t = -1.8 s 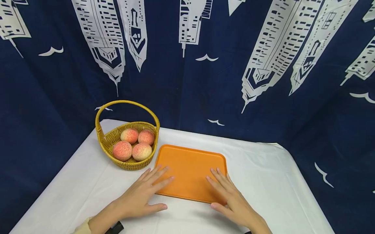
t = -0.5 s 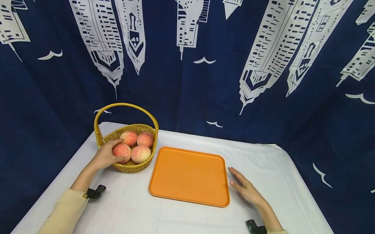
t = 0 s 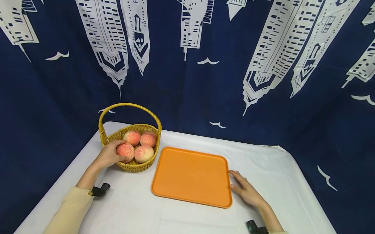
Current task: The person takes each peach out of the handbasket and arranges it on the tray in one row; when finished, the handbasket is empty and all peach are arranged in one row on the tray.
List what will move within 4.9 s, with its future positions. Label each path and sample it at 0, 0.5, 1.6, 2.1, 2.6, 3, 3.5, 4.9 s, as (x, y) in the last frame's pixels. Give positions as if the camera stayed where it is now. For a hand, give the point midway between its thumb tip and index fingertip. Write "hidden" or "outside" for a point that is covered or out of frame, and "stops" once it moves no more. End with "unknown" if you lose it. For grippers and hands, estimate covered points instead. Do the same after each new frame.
pink peach: (125, 153) (125, 153) (126, 145) (142, 148) (182, 157) (208, 166) (219, 174) (219, 176)
left hand: (130, 149) (130, 149) (131, 142) (149, 146) (189, 155) (215, 165) (226, 172) (217, 170)

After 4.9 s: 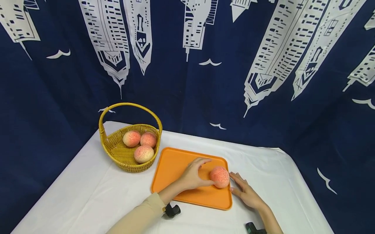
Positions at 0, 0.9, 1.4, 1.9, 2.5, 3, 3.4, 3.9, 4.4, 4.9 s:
pale yellow-pink peach: (144, 154) (144, 154) (144, 154) (144, 154) (144, 154) (143, 150) (145, 145) (174, 156) (196, 169) (200, 173)
left hand: (218, 171) (149, 148) (149, 150) (148, 151) (149, 152) (148, 147) (149, 145) (179, 155) (202, 169) (206, 174)

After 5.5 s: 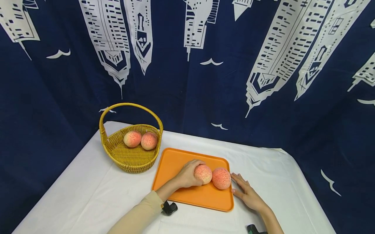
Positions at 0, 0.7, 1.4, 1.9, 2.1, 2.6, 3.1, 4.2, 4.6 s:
pink and cream peach: (132, 139) (132, 139) (132, 139) (132, 139) (133, 139) (132, 139) (132, 138) (147, 144) (171, 157)
left hand: (208, 174) (205, 171) (152, 137) (139, 133) (138, 135) (139, 137) (137, 136) (153, 144) (176, 157)

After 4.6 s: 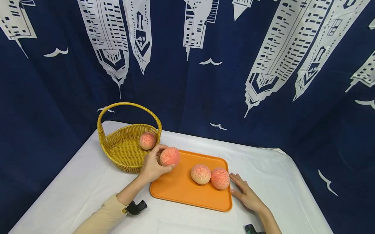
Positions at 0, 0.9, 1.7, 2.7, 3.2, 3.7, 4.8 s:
pink and cream peach: (169, 157) (181, 168) stops
left hand: (175, 157) (185, 168) (187, 169) (171, 153) (148, 134) (151, 135) (151, 137)

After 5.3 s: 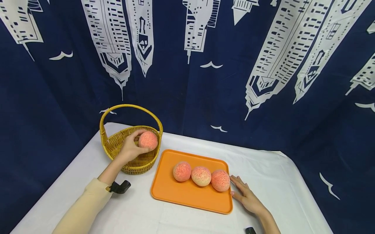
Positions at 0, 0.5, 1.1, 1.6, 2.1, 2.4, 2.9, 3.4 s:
pink peach: (148, 141) (158, 154) (164, 172) (163, 169) (164, 167) stops
left hand: (152, 140) (163, 154) (168, 171) (168, 168) stops

